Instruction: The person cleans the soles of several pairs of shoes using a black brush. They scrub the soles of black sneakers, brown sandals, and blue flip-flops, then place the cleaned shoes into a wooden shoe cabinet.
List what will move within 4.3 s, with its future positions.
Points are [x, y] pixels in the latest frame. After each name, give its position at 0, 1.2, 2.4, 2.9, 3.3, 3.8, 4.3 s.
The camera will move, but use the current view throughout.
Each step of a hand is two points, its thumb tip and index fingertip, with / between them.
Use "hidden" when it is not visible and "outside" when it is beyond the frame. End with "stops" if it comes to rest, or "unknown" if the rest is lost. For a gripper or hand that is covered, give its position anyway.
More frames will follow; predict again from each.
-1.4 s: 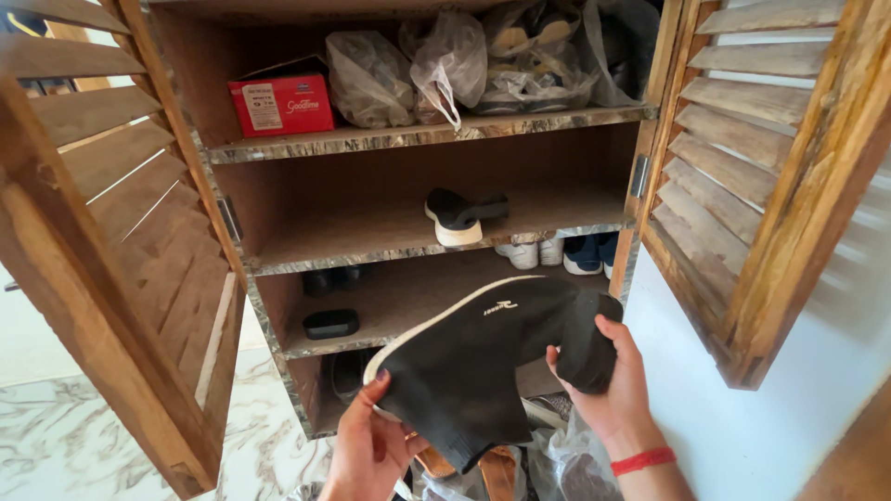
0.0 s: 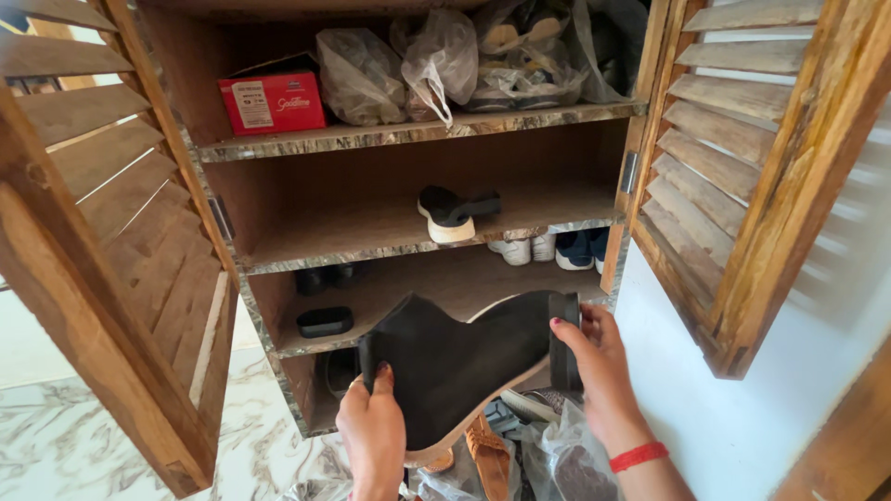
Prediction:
black sneaker with white sole: [452, 369] [441, 370] [461, 382] [455, 384] [440, 373] [439, 363] [440, 344]
black shoe brush: [564, 342] [515, 327] [592, 317] [522, 303] [522, 319] [547, 314] [513, 334]
left hand: [382, 367]/[383, 382] [383, 366]/[397, 372] [381, 373]/[396, 365] [406, 362]/[418, 368] [386, 360]/[398, 360] [366, 358]/[382, 351] [377, 357]/[396, 350]
right hand: [560, 324]/[572, 309] [517, 357]/[508, 314] [563, 319]/[580, 274] [494, 312]/[506, 262] [498, 332]/[510, 281] [537, 328]/[562, 285] [491, 351]/[508, 298]

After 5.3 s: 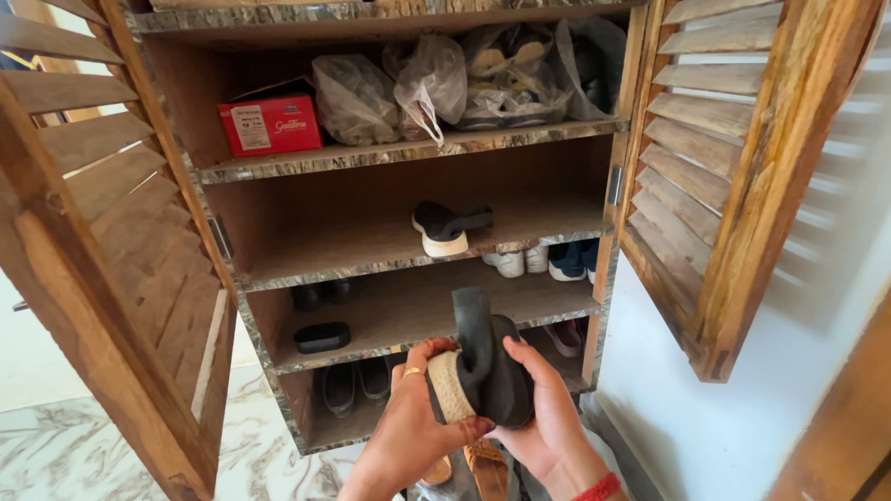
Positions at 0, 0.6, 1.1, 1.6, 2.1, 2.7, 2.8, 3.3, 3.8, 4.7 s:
black sneaker with white sole: [466, 365] [455, 375] [456, 382] [423, 352] [442, 352] [459, 367] [461, 368] [459, 387] [507, 389] [451, 361]
black shoe brush: [510, 373] [522, 319] [482, 320] [477, 359] [495, 362] [578, 401] [580, 397] [582, 395] [433, 359] [538, 349]
left hand: [492, 428]/[450, 343] [468, 418]/[429, 348] [469, 409]/[439, 343] [433, 370]/[391, 330] [436, 383]/[403, 328] [405, 407]/[403, 340] [400, 411]/[406, 352] [404, 397]/[402, 356] [428, 393]/[412, 335] [398, 373]/[369, 333]
right hand: [515, 344]/[494, 344] [505, 341]/[527, 290] [489, 355]/[503, 298] [466, 384]/[482, 335] [483, 380]/[496, 334] [571, 384]/[570, 384] [573, 383]/[574, 378] [575, 381]/[582, 373] [438, 382]/[447, 324] [525, 359]/[552, 322]

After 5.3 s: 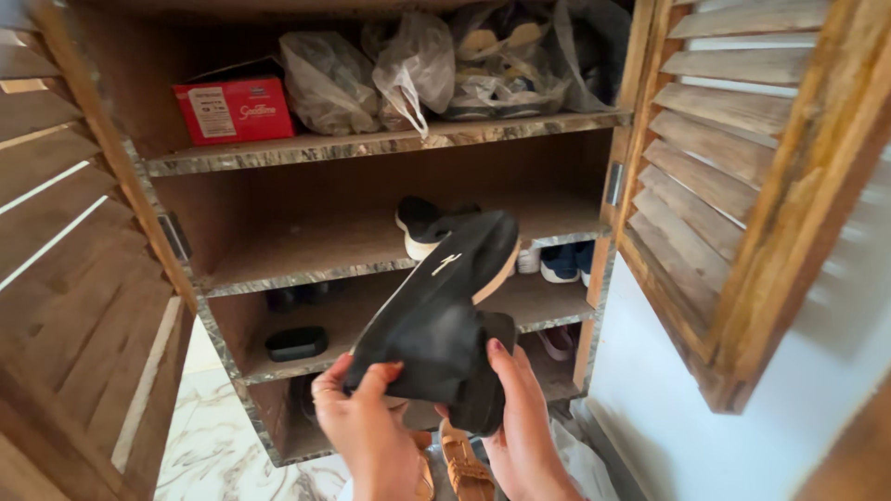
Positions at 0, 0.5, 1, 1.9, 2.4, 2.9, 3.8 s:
black sneaker with white sole: [439, 309] [420, 244] [423, 203] [422, 204] [421, 202] [430, 196] [451, 201]
black shoe brush: [484, 376] [469, 293] [456, 249] [453, 221] [464, 230] [406, 212] [395, 227]
left hand: [384, 368]/[351, 359] [410, 281]/[371, 292] [425, 223]/[396, 236] [422, 211]/[401, 212] [424, 216]/[410, 218] [405, 209]/[405, 217] [416, 227]/[379, 233]
right hand: [500, 347]/[480, 341] [469, 265]/[462, 258] [459, 219]/[458, 215] [449, 197]/[450, 205] [456, 205]/[454, 213] [436, 205]/[433, 204] [434, 258]/[435, 215]

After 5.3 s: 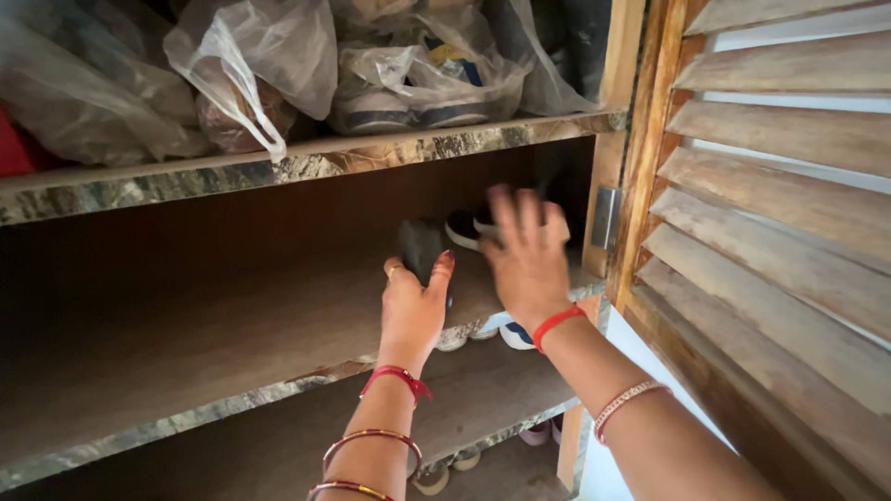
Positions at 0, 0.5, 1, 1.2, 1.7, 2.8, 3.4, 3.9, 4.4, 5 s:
black sneaker with white sole: [490, 218] [565, 213] [564, 211] [554, 206] stops
black sneaker with white sole: [469, 232] [507, 227] [513, 226] [517, 224] [535, 226] stops
black shoe brush: [423, 256] [426, 264] [426, 262] [426, 259] [430, 256] outside outside outside outside outside
left hand: [449, 254]/[411, 267] [451, 262]/[417, 275] [452, 261]/[415, 270] [452, 261]/[415, 273] [457, 261]/[408, 261] outside outside outside outside outside
right hand: [496, 253]/[494, 237] [519, 262]/[524, 258] [529, 252]/[536, 247] [537, 253]/[550, 243] [467, 284]/[478, 256] outside outside outside outside outside

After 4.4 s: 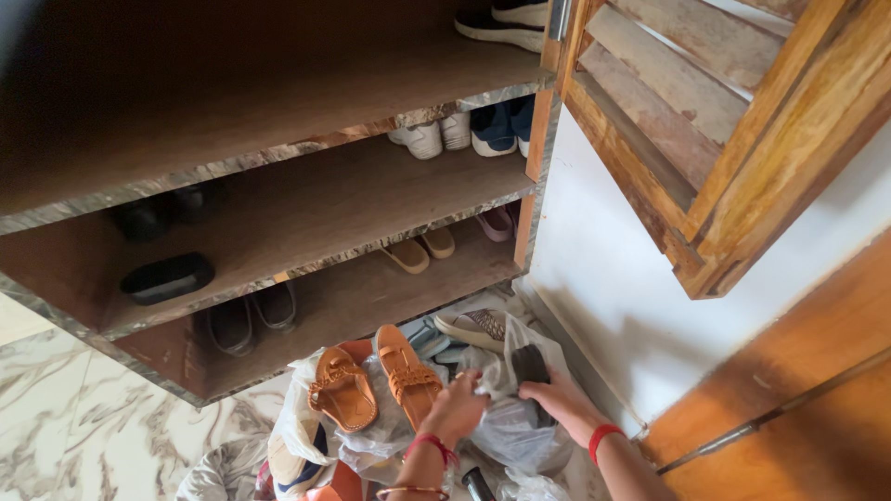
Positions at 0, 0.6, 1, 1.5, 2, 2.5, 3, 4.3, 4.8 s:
black shoe brush: [533, 379] [554, 388] [530, 366] [546, 385] [566, 405] [585, 430] [596, 430] [551, 409] [564, 425]
clear plastic bag with footwear: [518, 417] [523, 417] [529, 428] [522, 428] [529, 428] [536, 415] [537, 415] [529, 438] [518, 423]
beige sandal with patterned strap: [475, 328] [475, 328] [475, 328] [475, 328] [475, 328] [504, 339] [509, 358] [458, 334] [458, 334]
left hand: [488, 395]/[480, 371] [495, 417]/[488, 404] [481, 435]/[486, 430] [480, 435]/[476, 427] [497, 417]/[498, 404] [481, 369]/[474, 339] [482, 376]/[484, 367] [487, 453]/[484, 446] [488, 360]/[474, 364]
right hand: [522, 388]/[522, 378] [544, 388]/[541, 388] [517, 378]/[522, 371] [538, 395]/[538, 386] [557, 407]/[561, 402] [576, 434]/[582, 432] [592, 447]/[609, 439] [548, 427]/[561, 417] [571, 447]/[567, 417]

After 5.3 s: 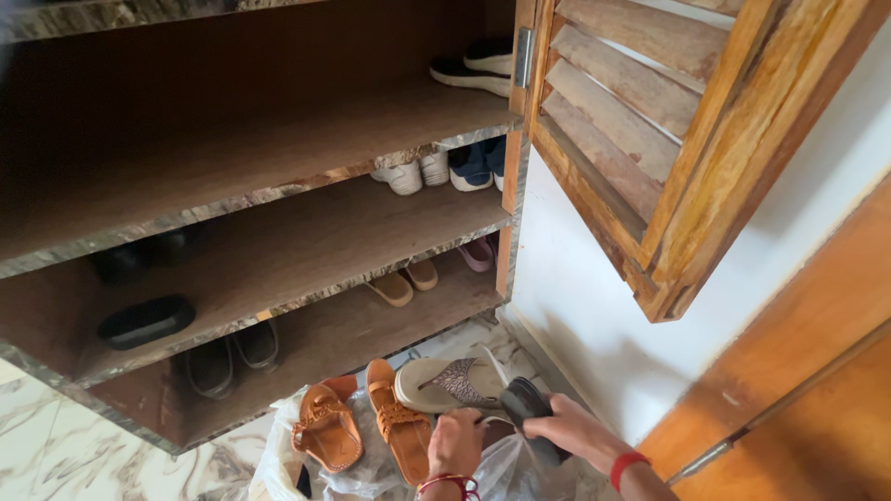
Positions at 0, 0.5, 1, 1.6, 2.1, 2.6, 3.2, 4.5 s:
black shoe brush: [533, 420] [488, 400] [465, 477] [450, 396] [458, 387] [413, 396] [407, 436] [446, 386]
brown braided sandal: [398, 420] [398, 420] [398, 420] [398, 420] [430, 416] [430, 411] [428, 405] [426, 426]
brown braided sandal: [327, 427] [327, 427] [327, 427] [327, 427] [327, 427] [321, 413] [302, 412] [385, 401]
clear plastic bag with footwear: [508, 462] [489, 454] [505, 422] [496, 429] stops
left hand: [486, 425]/[482, 421] [437, 402]/[444, 396] [366, 431]/[356, 421] [391, 424]/[363, 409] [417, 408]/[413, 399] [365, 438]/[343, 411] [330, 426]/[324, 424] [297, 478]/[251, 468]
right hand: [530, 430]/[532, 433] [484, 423]/[485, 398] [455, 460]/[462, 447] [447, 416]/[453, 394] [448, 396]/[445, 388] [410, 421]/[424, 386] [420, 455]/[415, 416] [432, 392]/[434, 393]

